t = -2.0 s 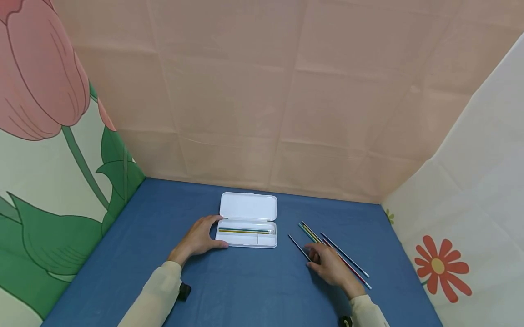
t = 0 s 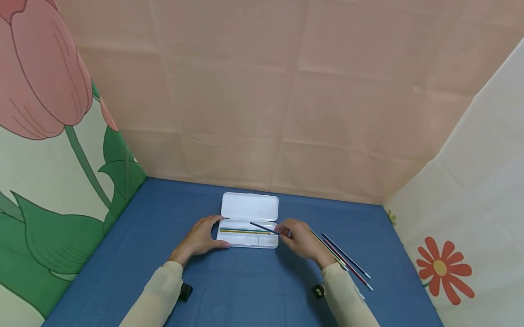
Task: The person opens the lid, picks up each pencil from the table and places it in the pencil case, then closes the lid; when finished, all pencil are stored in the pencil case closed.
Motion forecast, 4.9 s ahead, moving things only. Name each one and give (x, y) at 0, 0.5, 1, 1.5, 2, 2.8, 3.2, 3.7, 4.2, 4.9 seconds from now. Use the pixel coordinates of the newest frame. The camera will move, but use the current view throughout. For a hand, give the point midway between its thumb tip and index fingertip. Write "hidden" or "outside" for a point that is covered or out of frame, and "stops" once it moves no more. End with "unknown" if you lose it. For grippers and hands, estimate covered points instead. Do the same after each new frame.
dark blue pencil: (273, 232) (261, 227) (253, 225) (248, 225) stops
right hand: (274, 234) (262, 229) (254, 226) (248, 226) (245, 227) (245, 228) (246, 228) (254, 230) (270, 236) (295, 244)

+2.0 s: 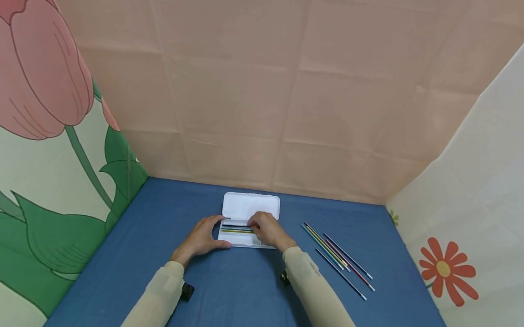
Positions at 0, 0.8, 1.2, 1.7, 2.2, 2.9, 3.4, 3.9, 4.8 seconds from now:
right hand: (247, 227) (246, 228) (247, 228) (255, 230) (272, 236) (296, 245) (311, 254) (325, 264) (336, 277)

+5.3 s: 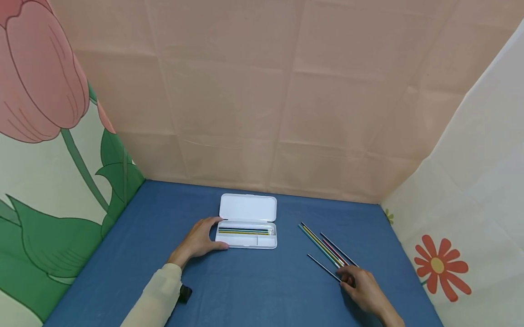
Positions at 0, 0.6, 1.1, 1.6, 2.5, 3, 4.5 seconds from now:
black and silver striped pencil: (335, 277) (330, 270) (324, 263) (310, 252) (282, 234) (271, 228) (248, 226)
right hand: (335, 279) (331, 274) (324, 266) (310, 254) (285, 237) (276, 230) (251, 227)

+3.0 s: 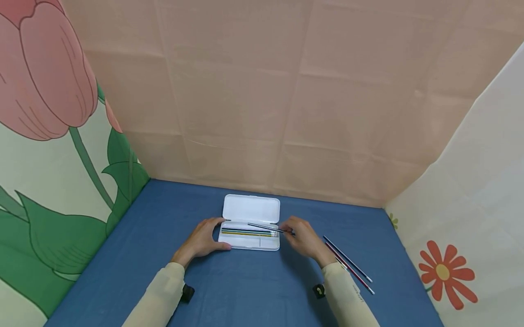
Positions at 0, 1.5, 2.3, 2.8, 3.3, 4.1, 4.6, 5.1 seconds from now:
black and silver striped pencil: (274, 230) (251, 227) stops
right hand: (278, 232) (254, 228) (250, 227) (251, 227) (254, 229) (277, 237) (295, 244) (312, 248)

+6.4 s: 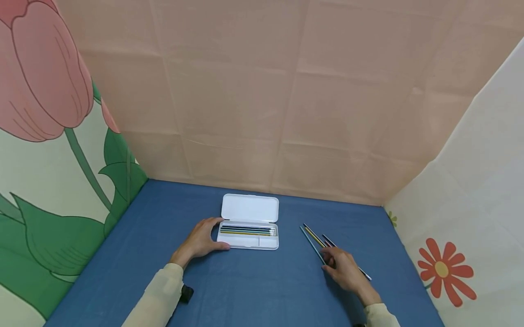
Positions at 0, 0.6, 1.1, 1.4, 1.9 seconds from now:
teal pencil: (317, 252) (316, 254) (313, 247) (304, 244) (286, 238)
right hand: (318, 259) (320, 259) (317, 254) (311, 250) (296, 243)

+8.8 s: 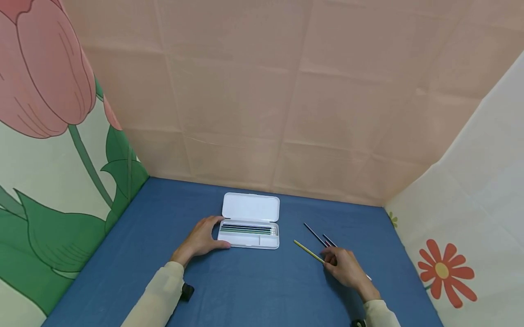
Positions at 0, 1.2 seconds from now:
yellow pencil: (318, 258) (307, 244)
right hand: (319, 259) (307, 247)

